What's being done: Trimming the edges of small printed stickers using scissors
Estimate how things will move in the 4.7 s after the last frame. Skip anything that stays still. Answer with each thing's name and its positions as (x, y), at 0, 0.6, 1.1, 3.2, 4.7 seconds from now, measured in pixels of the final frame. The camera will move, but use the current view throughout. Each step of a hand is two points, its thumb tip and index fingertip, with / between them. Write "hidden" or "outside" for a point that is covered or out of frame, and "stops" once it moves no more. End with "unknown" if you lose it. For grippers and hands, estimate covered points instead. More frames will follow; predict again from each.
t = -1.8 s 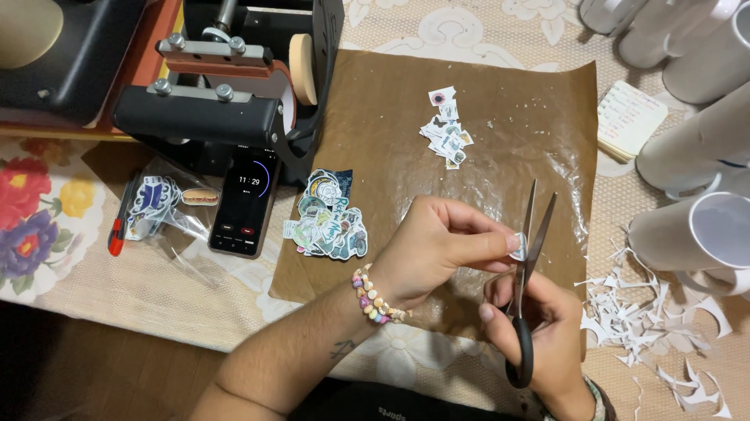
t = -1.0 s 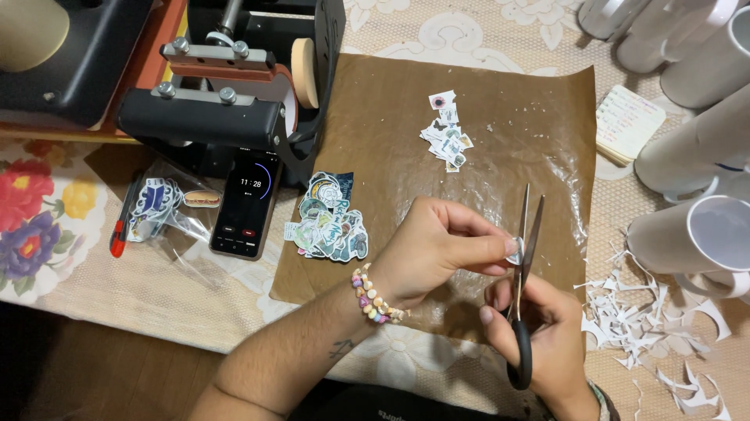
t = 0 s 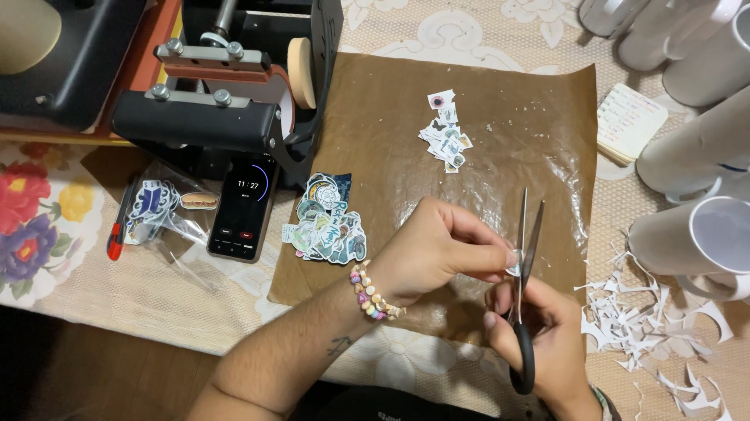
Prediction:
black-handled scissors: (520, 284) (522, 287) (522, 287) (703, 272) (491, 145)
left hand: (514, 258)/(514, 257) (515, 259)/(515, 258) (514, 260)/(514, 257) (450, 158)/(456, 140) (451, 139)/(452, 132)
right hand: (485, 314)/(502, 319) (488, 315)/(502, 322) (486, 318)/(502, 323) (637, 285)/(664, 268) (463, 167)/(476, 158)

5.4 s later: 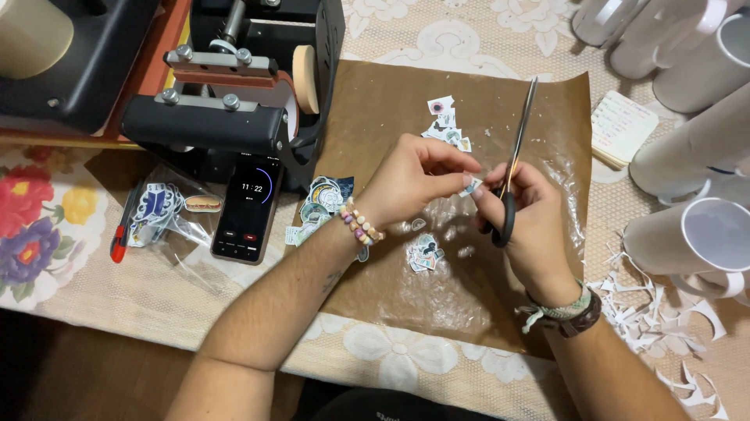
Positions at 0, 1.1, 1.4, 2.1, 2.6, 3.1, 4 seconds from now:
black-handled scissors: (512, 170) (522, 251) (520, 252) (516, 252) (520, 253) (522, 257) (535, 262)
small light blue round-print sticker: (471, 186) (522, 224) (522, 225) (519, 225) (517, 227) (519, 238) (529, 237)
left hand: (469, 179)/(480, 163) (519, 222)/(520, 237) (518, 225)/(520, 238) (515, 225)/(515, 240) (518, 227)/(520, 237) (520, 240)/(518, 254) (529, 248)/(518, 273)
right hand: (473, 189)/(489, 179) (476, 272)/(494, 283) (473, 275)/(493, 283) (472, 268)/(491, 280) (477, 277)/(496, 290) (479, 275)/(499, 286) (489, 283)/(509, 296)

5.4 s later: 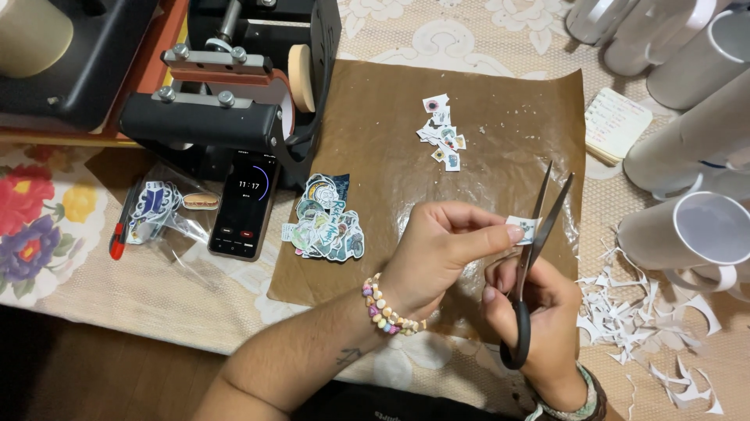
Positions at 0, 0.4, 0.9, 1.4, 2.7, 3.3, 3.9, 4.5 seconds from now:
black-handled scissors: (526, 263) (522, 262) (521, 261) (521, 261) (528, 212) (526, 210) (533, 219) (541, 229)
small light blue round-print sticker: (523, 230) (520, 228) (516, 234) (515, 239) (523, 174) (519, 181) (527, 189) (532, 195)
left hand: (520, 232)/(517, 244) (514, 230)/(510, 226) (511, 235)/(508, 241) (515, 242)/(506, 255) (522, 180)/(528, 184) (519, 184)/(522, 194) (524, 193)/(526, 184) (531, 216)/(539, 204)
right hand: (485, 287)/(506, 298) (484, 289)/(502, 297) (482, 285)/(503, 298) (480, 286)/(503, 297) (488, 240)/(505, 249) (485, 233)/(508, 244) (492, 247)/(516, 258) (500, 259)/(523, 269)

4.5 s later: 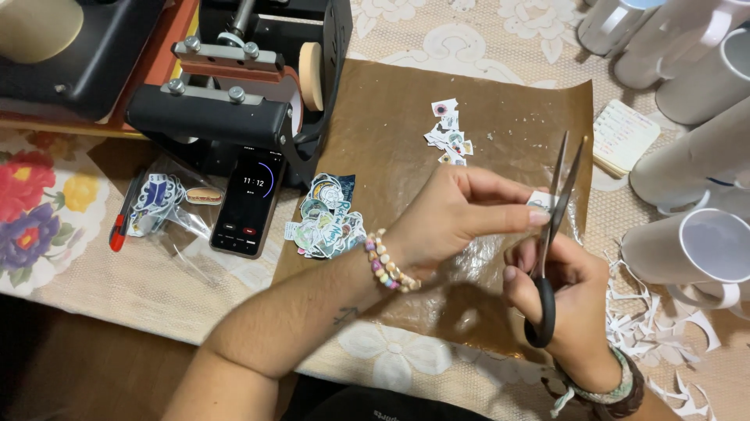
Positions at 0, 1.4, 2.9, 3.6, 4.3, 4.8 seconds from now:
black-handled scissors: (547, 239) (540, 252) (535, 265) stops
small light blue round-print sticker: (541, 205) (538, 222) (527, 240) (535, 232) (530, 240) (531, 238)
left hand: (539, 226)/(547, 214) (528, 233)/(527, 230) (517, 246)/(520, 238) (529, 240)/(531, 228) (527, 239)/(522, 252) (529, 239)/(529, 236)
right hand: (504, 267)/(528, 279) (503, 280)/(524, 290) (500, 294)/(522, 304) stops

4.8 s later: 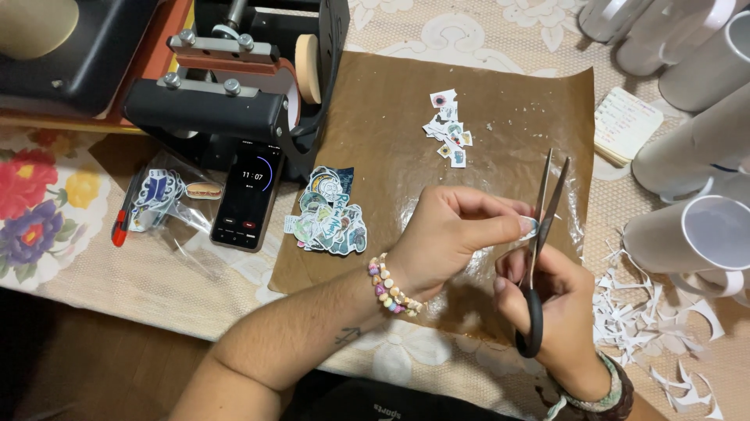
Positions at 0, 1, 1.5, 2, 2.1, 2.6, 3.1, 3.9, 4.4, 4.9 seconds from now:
black-handled scissors: (533, 251) (543, 263) (551, 264) (497, 236) (493, 234) (560, 269) (567, 217) (557, 200) (537, 191) (564, 187)
small light blue round-print sticker: (529, 227) (532, 236) (426, 250) hidden hidden hidden hidden hidden hidden hidden
small dark teal print sticker: (458, 158) (458, 158) (458, 158) (458, 158) (458, 158) (458, 158) (460, 158) (476, 163) (494, 204) (500, 204)
left hand: (526, 227)/(526, 225) (531, 238)/(531, 228) (428, 254)/(421, 252) (403, 205)/(415, 205) (396, 208)/(415, 204) (409, 229)/(435, 212) (465, 172)/(462, 156) (471, 169)/(470, 157) (493, 206)/(489, 192) (491, 199)/(492, 195)
right hand: (497, 279)/(518, 288) (511, 294)/(528, 303) (524, 291)/(535, 297) (501, 267)/(499, 245) (492, 261)/(493, 240) (576, 295)/(576, 286) (528, 231)/(548, 231) (509, 216)/(534, 214) (482, 214)/(509, 213) (507, 207)/(535, 208)

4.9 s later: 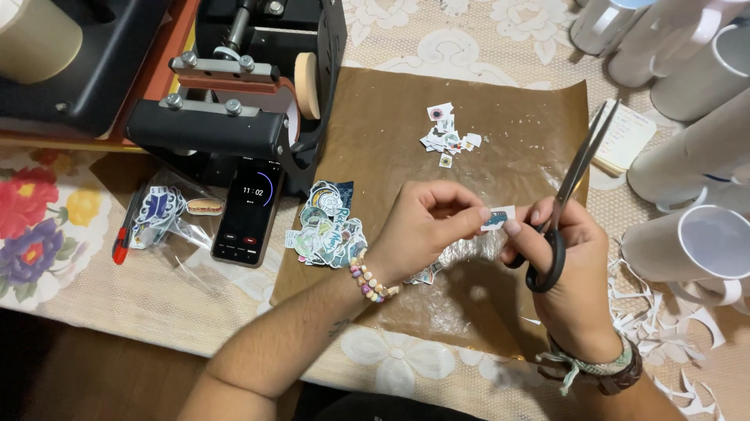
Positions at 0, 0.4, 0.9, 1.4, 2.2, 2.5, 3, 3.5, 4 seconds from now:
black-handled scissors: (560, 201) (572, 210) (584, 204) (528, 259) (523, 258) (522, 257) (523, 256) (526, 259) (527, 261)
small dark teal print sticker: (498, 219) (503, 215) (505, 224) (525, 225) stops
left hand: (489, 214)/(489, 210) (500, 230)/(500, 232) (508, 221)/(505, 221) (517, 220)/(531, 225) (516, 226)/(526, 228) (516, 224)/(530, 220) (518, 225)/(525, 230) (520, 230)/(529, 227) (518, 226)/(525, 222)
right hand: (505, 222)/(533, 221) (514, 232)/(545, 233) (519, 226)/(552, 229) (478, 283)/(506, 294) (474, 280)/(499, 291) (475, 275)/(498, 291) (475, 275)/(501, 290) (482, 279)/(507, 294) (484, 283)/(507, 294)

